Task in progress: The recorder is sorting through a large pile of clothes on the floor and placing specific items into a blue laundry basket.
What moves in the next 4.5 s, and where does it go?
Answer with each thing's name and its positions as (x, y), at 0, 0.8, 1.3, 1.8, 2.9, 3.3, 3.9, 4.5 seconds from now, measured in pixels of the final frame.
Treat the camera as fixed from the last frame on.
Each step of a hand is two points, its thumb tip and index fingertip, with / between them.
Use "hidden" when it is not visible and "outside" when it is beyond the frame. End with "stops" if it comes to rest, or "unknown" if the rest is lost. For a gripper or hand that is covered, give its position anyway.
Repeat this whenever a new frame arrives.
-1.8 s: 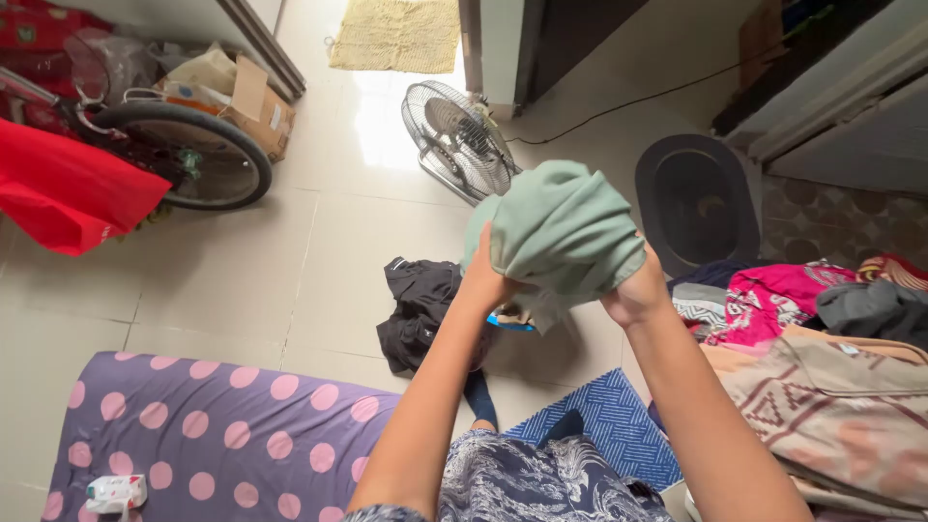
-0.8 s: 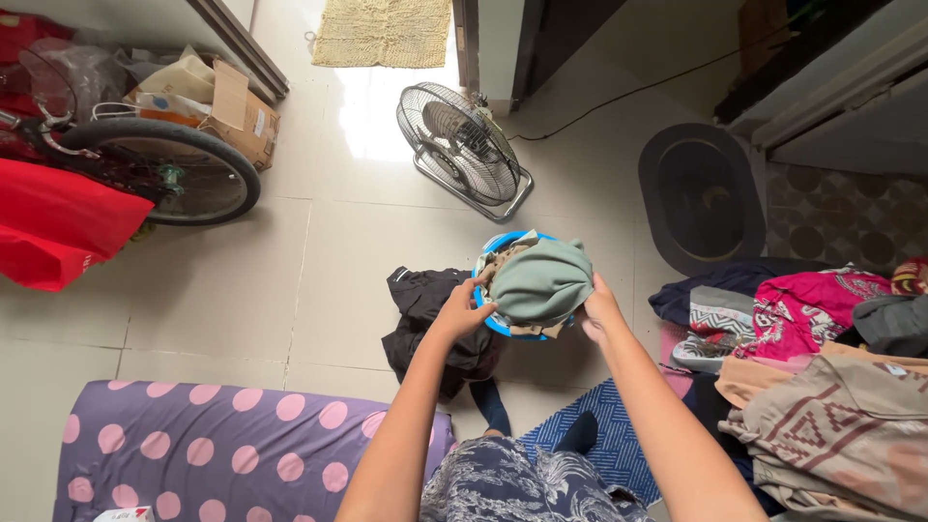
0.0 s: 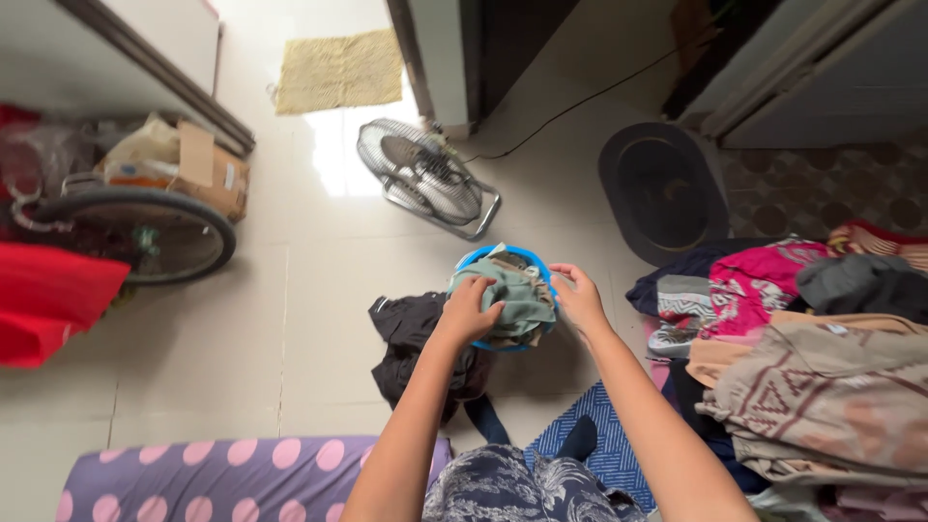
dark gray T-shirt: hidden outside outside outside outside (722, 299) (421, 373) (421, 375)
left hand: (502, 305)/(493, 280) (883, 388)/(922, 352) outside outside (679, 219)/(658, 224) (459, 263)/(445, 289) (363, 391)/(361, 385) (355, 411)/(350, 405)
right hand: (552, 277)/(549, 267) outside outside outside outside outside (437, 328)/(424, 316) (461, 367)/(467, 348)

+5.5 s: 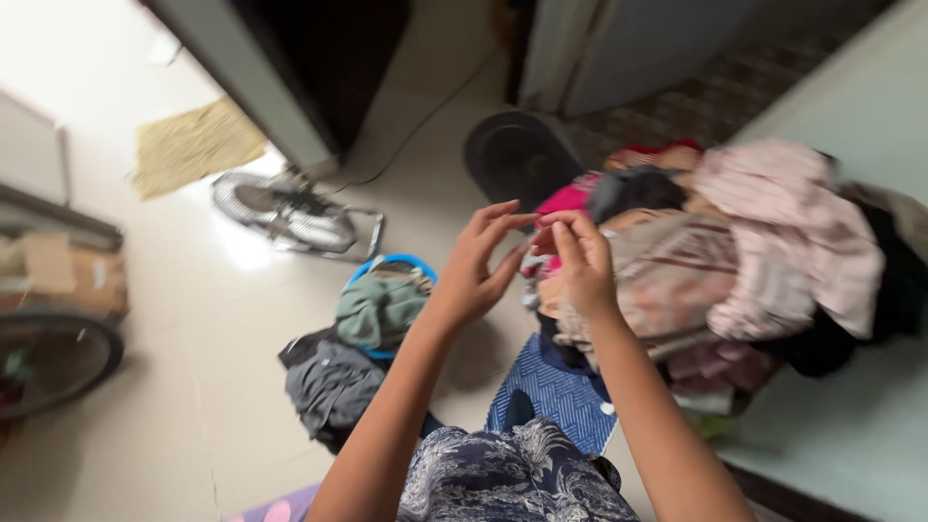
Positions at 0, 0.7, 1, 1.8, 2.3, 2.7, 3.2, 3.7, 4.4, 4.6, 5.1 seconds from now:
light pink patterned garment: (783, 239) (825, 191) (700, 199) (474, 244) (426, 246) (394, 258) (395, 273) (416, 296) (392, 300) stops
left hand: (524, 250)/(528, 216) (661, 232)/(669, 223) (542, 188)/(572, 189) (329, 317)/(342, 317) (405, 330)/(396, 327) (381, 327)/(365, 325) (405, 313)/(380, 292) (412, 321)/(384, 311) (429, 302)/(402, 278) (455, 282)/(438, 248) (609, 309)/(611, 270)
right hand: (555, 226)/(540, 225) (802, 209)/(808, 188) (616, 282)/(608, 266) (608, 155)/(601, 154) (512, 205)/(494, 202) (436, 256)/(425, 264) (418, 300)/(424, 267) (429, 304)/(432, 296) (448, 279)/(448, 262) (482, 273)/(484, 255) (678, 299)/(677, 289)

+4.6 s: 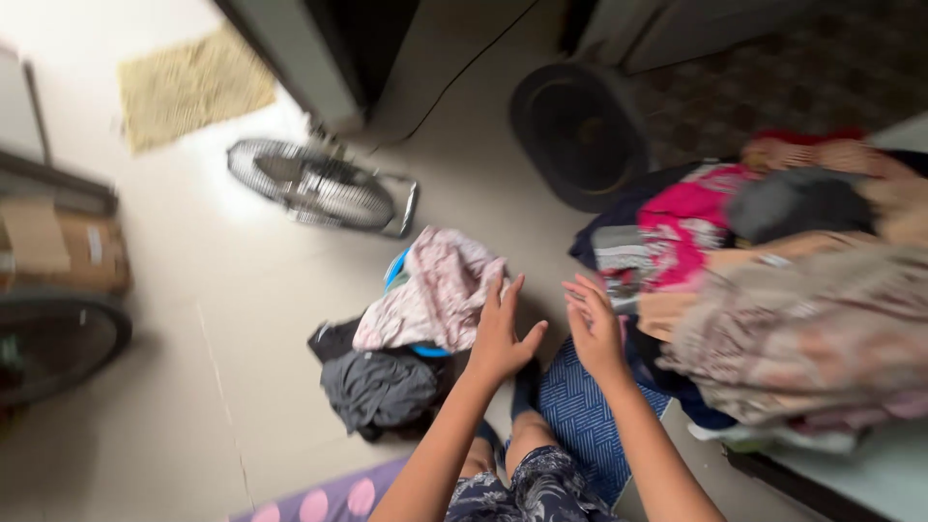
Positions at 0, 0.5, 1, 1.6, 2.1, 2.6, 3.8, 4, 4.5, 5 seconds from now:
black garment: outside outside outside outside outside (705, 206) (457, 302) (404, 311) (268, 445) (305, 418)
left hand: (543, 325)/(517, 274) (813, 413)/(810, 348) (922, 427)/outside outside (864, 202)/(875, 179) (632, 167)/(676, 135) (375, 371)/(398, 311) (254, 431)/(230, 392) outside/(122, 514) (300, 479)/(290, 446)
right hand: (572, 305)/(574, 280) (889, 384)/(888, 368) outside outside outside (799, 316)/(840, 280) (503, 287)/(499, 271) (498, 264)/(487, 249) outside (334, 448)/(291, 463)

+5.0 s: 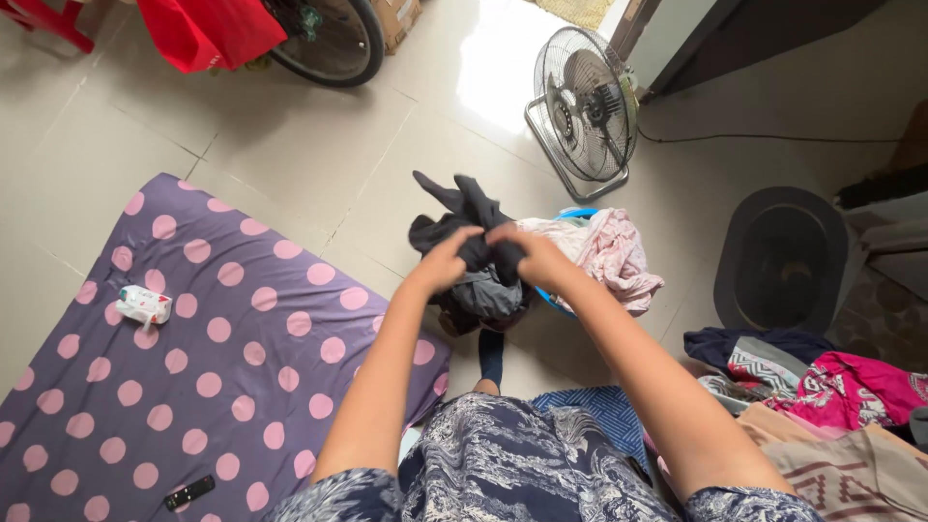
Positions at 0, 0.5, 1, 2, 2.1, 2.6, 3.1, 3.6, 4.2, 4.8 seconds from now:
black garment: (464, 229) (492, 256) stops
small periwinkle purple garment: hidden hidden hidden outside outside outside (803, 318) (639, 258) (594, 241) (594, 241)
beige garment with maroon geometric pattern: (856, 479) (856, 479) (856, 479) (856, 479) (856, 479) (856, 479) outside outside outside outside
left hand: (460, 258)/(479, 232) (489, 271)/(503, 249) (769, 339)/(820, 320) outside outside outside (719, 247)/(714, 252) (663, 209)/(661, 212) (687, 349)/(696, 302) (803, 402)/(812, 422)
right hand: (520, 263)/(489, 241) (566, 287)/(556, 264) (808, 329)/(795, 313) outside outside outside outside (814, 429)/(813, 418) outside outside

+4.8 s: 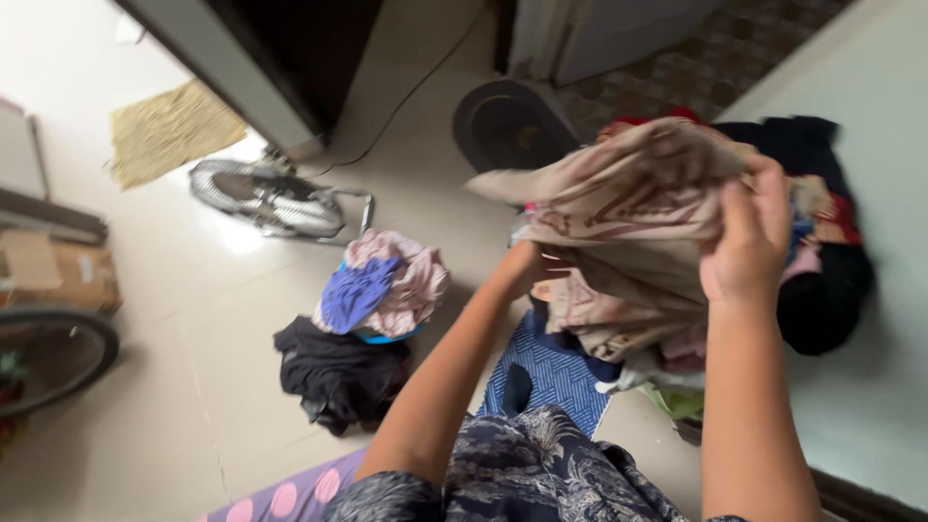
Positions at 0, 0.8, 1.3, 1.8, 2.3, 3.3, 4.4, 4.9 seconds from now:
beige garment with maroon geometric pattern: (638, 203) (650, 237) (662, 194) (492, 193) (318, 216) (438, 281) (441, 313) (420, 284)
left hand: (549, 237)/(572, 237) (671, 229)/(683, 234) (594, 192)/(602, 210) (468, 214)/(464, 183) (236, 263)/(246, 251) (419, 294)/(408, 279) (429, 294)/(403, 300) (415, 289)/(381, 292)
right hand: (727, 179)/(727, 166) (656, 280)/(713, 239) (732, 192)/(737, 169) (511, 216)/(529, 199) (550, 206)/(554, 201) (445, 276)/(443, 245) (435, 283)/(440, 264) (432, 265)/(440, 240)

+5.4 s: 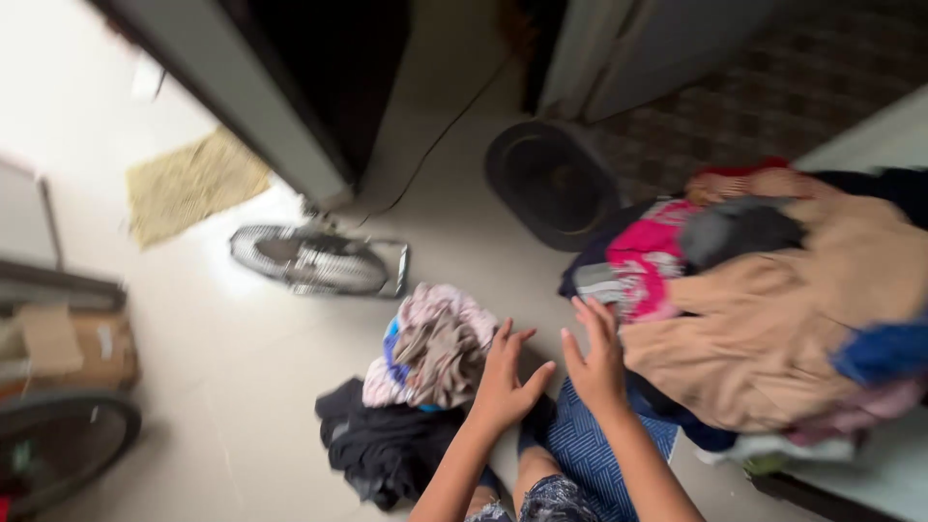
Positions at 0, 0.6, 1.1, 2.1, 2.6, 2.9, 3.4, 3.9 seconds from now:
small royal blue garment: (884, 352) (890, 316) outside (501, 364) (473, 383) stops
large tan garment: (783, 312) (783, 312) (783, 312) (783, 312) (783, 312) (783, 312) (783, 312) (758, 288)
left hand: (551, 372)/(528, 332) (822, 355)/(821, 315) (918, 339)/(906, 258) (460, 376)/(437, 352) (450, 383)/(436, 363) (471, 374)/(456, 350) (639, 341)/(636, 309) (770, 370)/(782, 342)
right hand: (564, 333)/(575, 302) (869, 323)/(893, 324) outside (506, 344)/(507, 336) (503, 365)/(495, 338) (516, 373)/(506, 349) (687, 325)/(672, 307) (814, 287)/(844, 290)

